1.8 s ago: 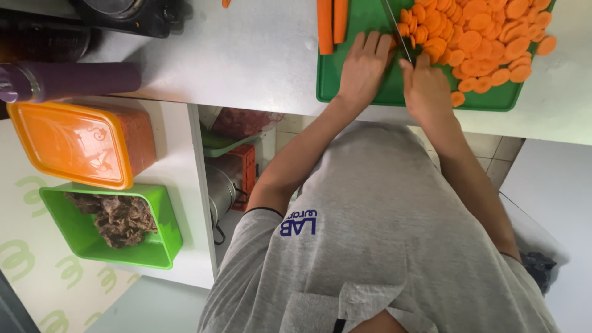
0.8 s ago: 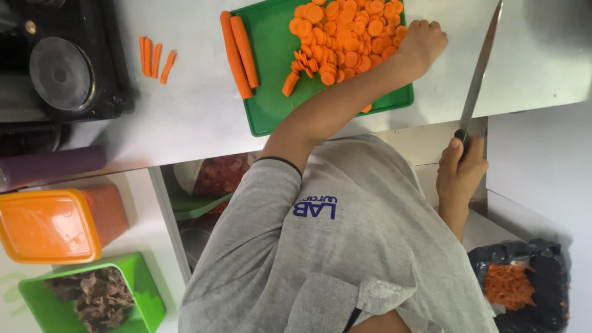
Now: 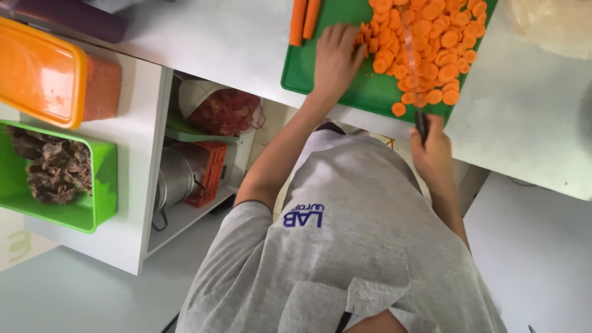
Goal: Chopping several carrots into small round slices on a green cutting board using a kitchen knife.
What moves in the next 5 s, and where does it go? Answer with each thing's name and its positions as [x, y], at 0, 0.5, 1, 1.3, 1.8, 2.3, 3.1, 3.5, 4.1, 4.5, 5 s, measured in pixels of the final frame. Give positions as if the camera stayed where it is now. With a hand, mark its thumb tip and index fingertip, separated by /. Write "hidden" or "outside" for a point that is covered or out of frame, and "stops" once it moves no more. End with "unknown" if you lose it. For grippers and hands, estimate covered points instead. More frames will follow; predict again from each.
black-handled kitchen knife: [414, 79] [382, 70] [382, 54] [384, 67] [360, 70] [360, 69] [356, 47] [354, 60] [353, 60] [358, 53] [353, 59]
short carrot piece: [316, 63] [323, 81] [301, 56] [288, 41] [284, 24] [281, 21] [292, 25] [294, 29] [294, 34] [298, 32] [299, 31]
pile of round carrot slices: [427, 44] [427, 44] [433, 40] [425, 39] [415, 51] stops
left hand: [363, 48]/[359, 30] [333, 87]/[333, 70] [333, 74]/[336, 56] [331, 66]/[334, 49] [337, 59]/[338, 44] [333, 62]/[339, 46] [339, 61]/[341, 51] stops
right hand: [413, 128]/[424, 115] [387, 110]/[398, 103] [378, 91]/[381, 90] [379, 110]/[379, 104] [364, 121]/[378, 102] [359, 115]/[374, 116] [357, 85]/[372, 83] [354, 102]/[369, 102] [353, 102]/[370, 99] [358, 89]/[375, 83] [355, 100]/[370, 99]

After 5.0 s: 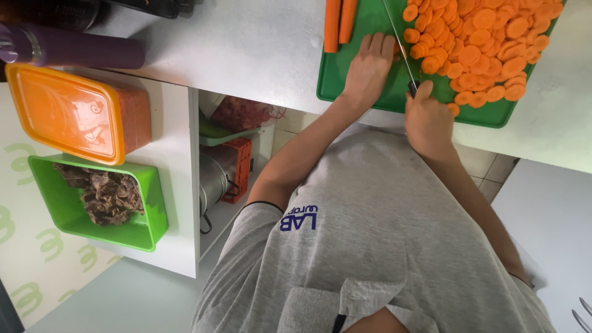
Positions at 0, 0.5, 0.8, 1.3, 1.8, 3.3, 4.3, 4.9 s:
black-handled kitchen knife: [402, 52] [414, 49] [408, 56] [413, 48] [408, 42] [408, 41] [413, 45] [409, 46]
left hand: [392, 55]/[390, 49] [398, 58]/[395, 46] [399, 54]/[394, 47] [400, 60]/[393, 45] [399, 60]/[392, 47] [404, 61]/[399, 41] [399, 59]/[398, 48] [398, 63]/[398, 52]
right hand: [404, 97]/[422, 95] [411, 90]/[431, 86] [406, 104]/[425, 99] [409, 87]/[433, 81] [407, 77]/[428, 72] [408, 84]/[428, 80] [410, 83]/[432, 76] [408, 82]/[426, 82]

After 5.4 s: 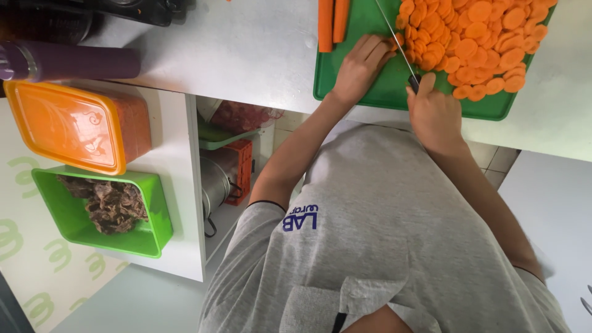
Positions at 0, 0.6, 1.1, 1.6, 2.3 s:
black-handled kitchen knife: [400, 48] [397, 46] [398, 49] [399, 46] [467, 45]
left hand: [393, 53]/[390, 47] [389, 57]/[395, 47] [392, 54]/[390, 47] [390, 56]/[391, 47] [400, 47]/[400, 37]
right hand: [405, 94]/[427, 86] [404, 85]/[424, 77] [405, 95]/[425, 88] [402, 85]/[420, 82] [460, 94]/[477, 88]

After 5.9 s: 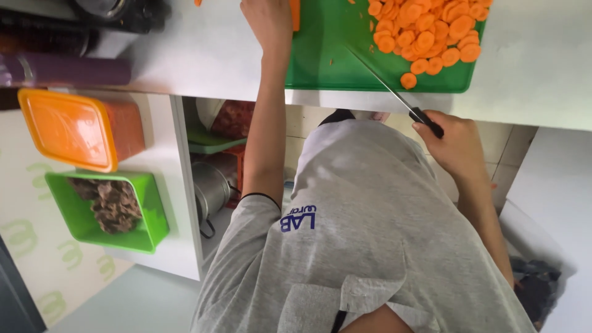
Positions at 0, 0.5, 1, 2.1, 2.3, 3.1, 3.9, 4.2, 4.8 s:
black-handled kitchen knife: [393, 91] [404, 87] [392, 75] [349, 29] [348, 29] [347, 21] [353, 18] [345, 23] [344, 12]
long peeled carrot: hidden hidden [280, 41] [320, 47] [319, 47] [317, 46] [318, 50] [314, 50] [313, 50]
right hand: [415, 125]/[421, 116] [434, 114]/[436, 101] [424, 105]/[426, 96] [365, 71]/[371, 67] [364, 71]/[371, 67] [364, 61]/[374, 67] [363, 45]/[375, 50] [360, 60]/[368, 57] [355, 43]/[368, 49]

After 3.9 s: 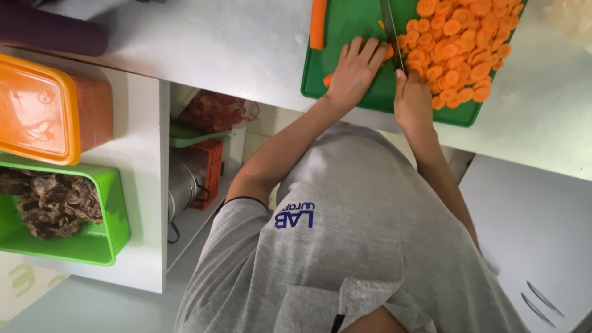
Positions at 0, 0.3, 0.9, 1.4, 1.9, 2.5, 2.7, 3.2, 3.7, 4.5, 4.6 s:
black-handled kitchen knife: [394, 42] [396, 48] [390, 34] [388, 51] [393, 51] [391, 50] [390, 51] [386, 53] [389, 48] [386, 42] [385, 42]
left hand: [375, 65]/[383, 43] [380, 63]/[382, 43] [375, 63]/[381, 44] [380, 59]/[378, 44] [382, 60]/[381, 43] [382, 63]/[379, 45] [377, 63]/[380, 47] [381, 65]/[378, 51] stops
right hand: [399, 72]/[404, 78] [405, 88]/[407, 86] [395, 68]/[402, 76] [395, 89]/[406, 96] [400, 88]/[406, 98] [399, 89]/[406, 96] [395, 90]/[404, 98] [394, 91]/[402, 98] [391, 83]/[400, 91] [390, 75]/[400, 84] [394, 73]/[401, 79]

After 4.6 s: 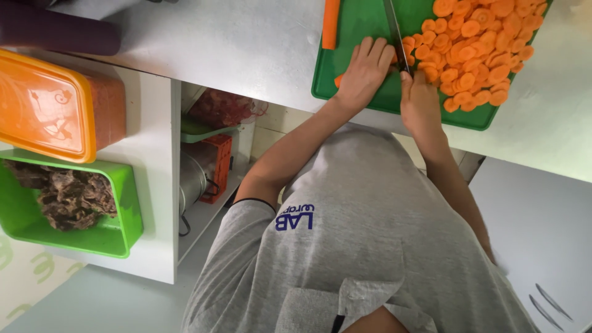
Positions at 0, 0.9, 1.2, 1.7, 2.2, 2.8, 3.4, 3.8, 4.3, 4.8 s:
black-handled kitchen knife: [397, 41] [395, 44] [409, 45] [402, 48] [420, 38] [428, 43] [411, 37] [413, 42] [419, 34] [409, 34]
long peeled carrot: [365, 69] [366, 72] [367, 72] [375, 62] [377, 64] [391, 50] [387, 53] stops
pile of round carrot slices: [475, 48] [475, 48] [475, 48] [475, 48] [488, 41] stops
left hand: [389, 65]/[390, 55] [387, 67]/[389, 54] [395, 72]/[389, 51] [393, 64]/[392, 52] [393, 66]/[393, 50] [406, 52]/[406, 36] [403, 55]/[406, 39] [405, 55]/[404, 41] [405, 54]/[405, 38] [403, 57]/[404, 48]
right hand: [405, 73]/[412, 79] [398, 76]/[409, 83] [412, 80]/[417, 79] [412, 93]/[416, 103] [426, 75]/[425, 83] [432, 87]/[435, 90] [413, 71]/[424, 79] [416, 87]/[427, 91] [423, 75]/[427, 82] [409, 68]/[419, 76]

